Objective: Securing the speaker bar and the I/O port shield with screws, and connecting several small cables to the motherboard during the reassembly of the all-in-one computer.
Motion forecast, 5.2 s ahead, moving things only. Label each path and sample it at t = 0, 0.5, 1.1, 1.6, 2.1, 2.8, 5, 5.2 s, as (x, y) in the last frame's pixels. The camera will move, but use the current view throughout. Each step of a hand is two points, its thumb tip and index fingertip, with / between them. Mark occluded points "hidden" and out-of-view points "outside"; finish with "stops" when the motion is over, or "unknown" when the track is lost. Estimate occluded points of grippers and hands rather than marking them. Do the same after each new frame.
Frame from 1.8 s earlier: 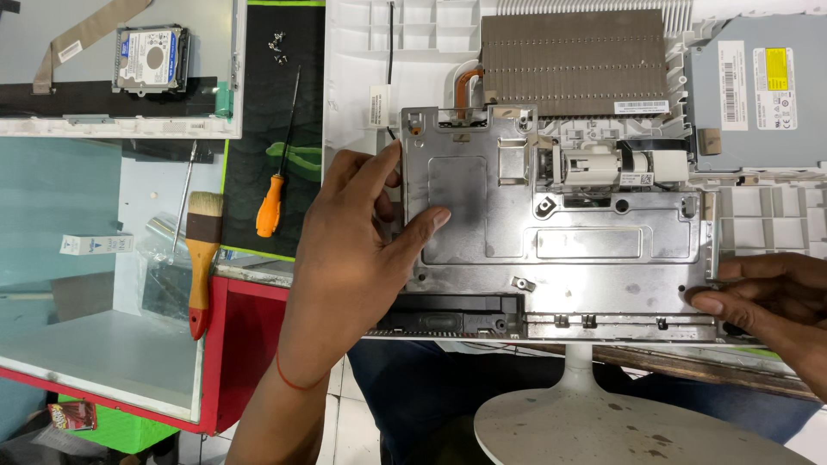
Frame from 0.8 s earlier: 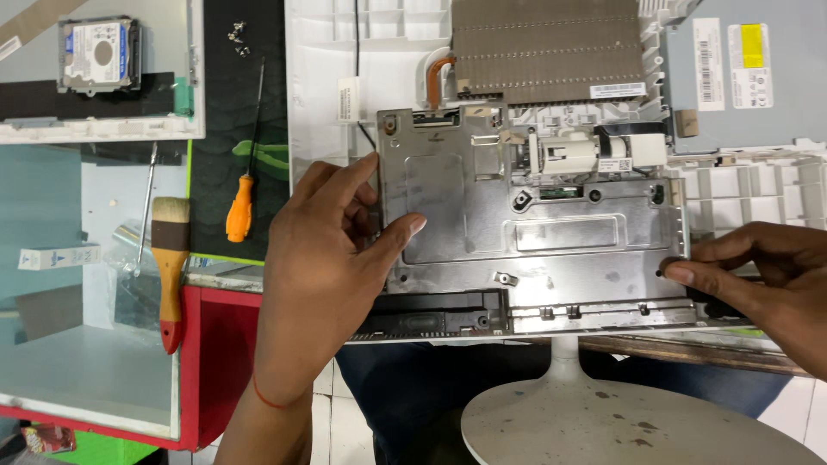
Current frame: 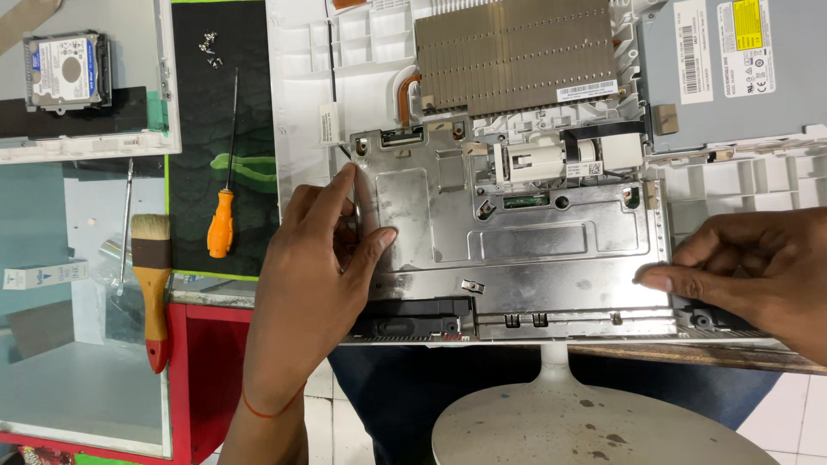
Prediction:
white all-in-one computer chassis with stand: (584, 168) (578, 171) (582, 168) (573, 170) (578, 170) (589, 173) (573, 122) (577, 133)
silver metal shield plate: (486, 240) (491, 237) (500, 237) (498, 238) (503, 237) (512, 239) (508, 250) (530, 258)
left hand: (388, 234)/(352, 170) (389, 234)/(372, 135) (435, 253)/(424, 114) (411, 219)/(355, 137) (404, 203)/(363, 163) (407, 207)/(365, 156) (421, 265)/(371, 202) (440, 272)/(390, 217)
right hand: (644, 280)/(676, 290) (651, 287)/(683, 208) (661, 286)/(682, 178) (676, 253)/(670, 213) (669, 248)/(667, 224) (678, 253)/(679, 230) (710, 389)/(681, 329) (594, 452)/(574, 369)

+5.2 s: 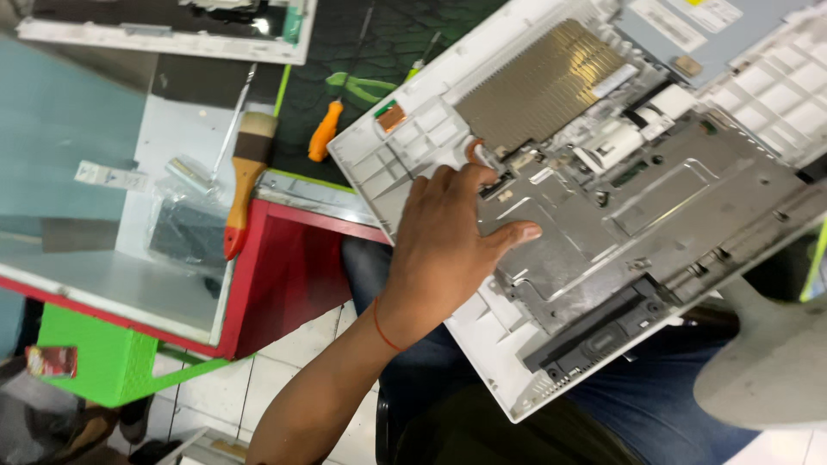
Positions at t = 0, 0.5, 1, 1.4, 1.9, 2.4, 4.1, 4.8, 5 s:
white all-in-one computer chassis with stand: (655, 132) (633, 139) (631, 141) (632, 163) (629, 179) (634, 188) (601, 186) (601, 154) (606, 154)
silver metal shield plate: (625, 220) (637, 229) (678, 227) (682, 232) (676, 236) (681, 244) (715, 213) (678, 218) (677, 221)
left hand: (537, 233)/(493, 185) (557, 277)/(498, 211) (592, 347)/(573, 253) (598, 354)/(649, 324) (601, 339)/(649, 335) (599, 351)/(639, 344) (437, 280)/(401, 238) (443, 282)/(421, 238) (444, 283)/(423, 240)
right hand: (669, 438)/(642, 364) (660, 335)/(657, 293) (695, 342)/(689, 297) (692, 334)/(676, 298) (691, 333)/(673, 302) (678, 340)/(673, 304) (674, 335)/(731, 262) (568, 347)/(567, 249) (566, 339)/(565, 251)

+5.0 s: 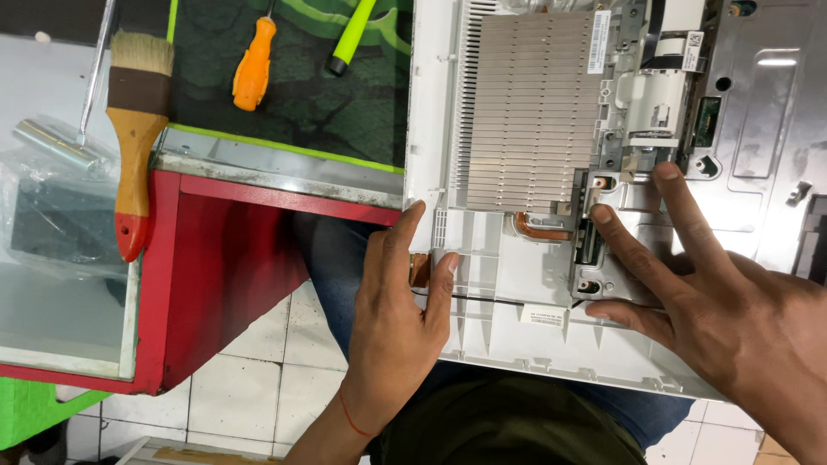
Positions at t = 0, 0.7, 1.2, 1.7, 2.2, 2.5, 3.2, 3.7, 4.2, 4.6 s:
white all-in-one computer chassis with stand: (672, 80) (678, 76) (662, 81) (668, 80) (670, 73) (653, 75) (664, 65) (658, 62) (645, 70) (636, 60)
silver metal shield plate: (744, 168) (759, 160) (728, 171) (729, 177) (731, 175) (716, 176) (723, 169) (723, 163) (726, 159) (688, 152)
left hand: (450, 259)/(420, 205) (595, 315)/(575, 273) (597, 318)/(580, 272) (608, 313)/(588, 273) (642, 268)/(610, 184) (635, 265)/(616, 182) (665, 266)/(615, 182) (718, 260)/(697, 173) outside (744, 73)/outside
right hand: (590, 314)/(595, 211) (684, 325)/(703, 262) (713, 303)/(749, 312) (722, 312)/(762, 295) (705, 308)/(777, 347) (699, 304)/(739, 328) (707, 293)/(734, 295) (716, 289)/(726, 274) (697, 290)/(715, 292) (706, 276)/(728, 293)

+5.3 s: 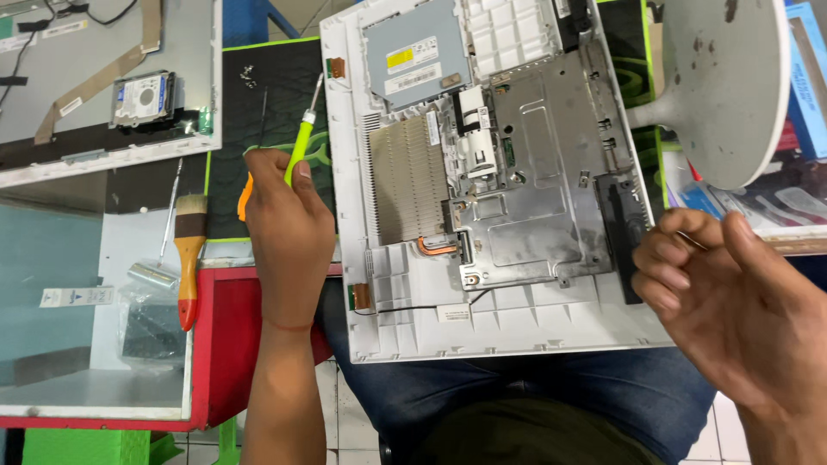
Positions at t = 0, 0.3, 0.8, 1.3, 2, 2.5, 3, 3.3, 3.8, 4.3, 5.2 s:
lime green screwdriver: (302, 139) (523, 259) (543, 254) (545, 253) (543, 265) (556, 287) (573, 287) (586, 288) (579, 289) (563, 286) (568, 281)
small silver screw: hidden (613, 247) (601, 241) (611, 240) (589, 255) hidden hidden hidden hidden hidden hidden
left hand: (299, 174)/(296, 173) (483, 272)/(494, 246) (508, 268)/(517, 245) (508, 268)/(515, 243) (519, 282)/(528, 258) (545, 295)/(525, 299) (559, 284)/(535, 296) (568, 286)/(544, 295) (560, 290)/(544, 287) (550, 298)/(534, 297) (554, 289)/(534, 295)
right hand: (733, 219)/(665, 227) (690, 180)/(597, 183) (605, 257)/(563, 218) (613, 244)/(609, 230) (603, 263)/(597, 251) (608, 301)/(564, 258) (648, 262)/(628, 227) (595, 321)/(597, 261) (591, 300)/(596, 289) (576, 300)/(569, 271) (645, 270)/(667, 213)

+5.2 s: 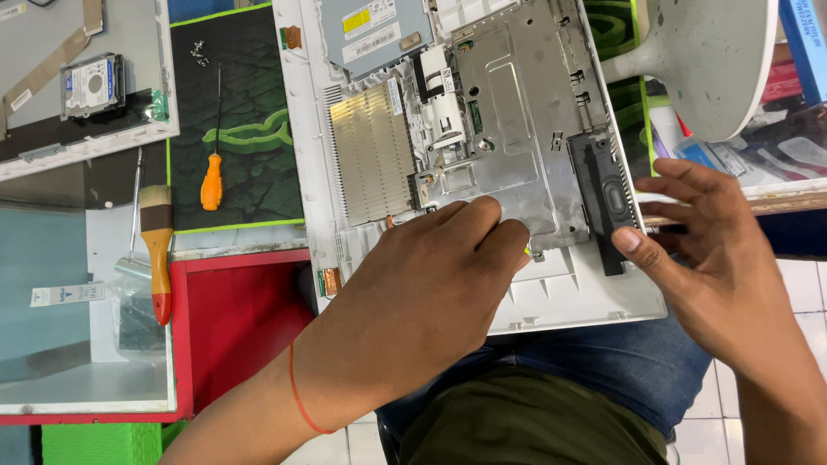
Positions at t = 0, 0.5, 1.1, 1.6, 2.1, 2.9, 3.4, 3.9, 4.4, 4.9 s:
left hand: (514, 260)/(494, 267) (503, 264)/(497, 272) (497, 274)/(518, 270) (500, 275)/(513, 278) (515, 267)/(539, 271) (520, 278)/(546, 276) (498, 270)/(513, 276) (514, 264)/(523, 275) (528, 282)/(536, 276) (524, 267)/(528, 276)
right hand: (621, 232)/(647, 169) (581, 239)/(604, 174) (552, 246)/(632, 134) (553, 249)/(622, 132) (558, 240)/(612, 131) (559, 241)/(608, 133) (548, 242)/(609, 131) (554, 241)/(605, 133) (560, 247)/(606, 137) (565, 246)/(605, 137)

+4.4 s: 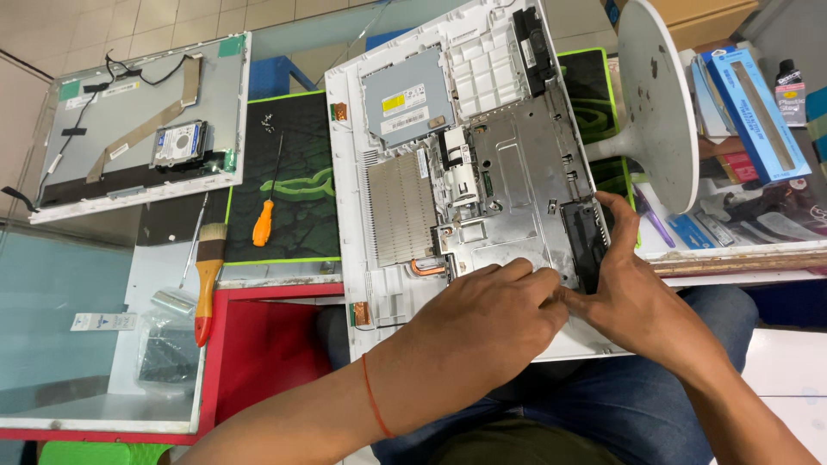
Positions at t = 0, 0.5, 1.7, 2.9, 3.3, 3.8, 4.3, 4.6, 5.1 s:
lime green screwdriver: hidden hidden hidden hidden hidden (421, 210) (301, 216) stops
orange-handled screwdriver: (266, 211) (266, 211) (266, 211) (266, 211) (266, 211) (266, 211) (261, 200) (258, 194) (464, 312)
left hand: (531, 314)/(537, 310) (527, 303)/(531, 311) (513, 310)/(519, 314) (524, 299)/(533, 307) (519, 297)/(523, 309) (399, 228)/(421, 208) (290, 206)/(282, 204) (260, 200)/(256, 205) (464, 325)/(448, 328)
right hand: (560, 292)/(595, 203) (564, 292)/(595, 203) (553, 285)/(601, 195) (560, 290)/(598, 197) (561, 289)/(598, 200) (547, 285)/(600, 194) (550, 280)/(612, 194) (546, 287)/(603, 197) (546, 290)/(601, 198)

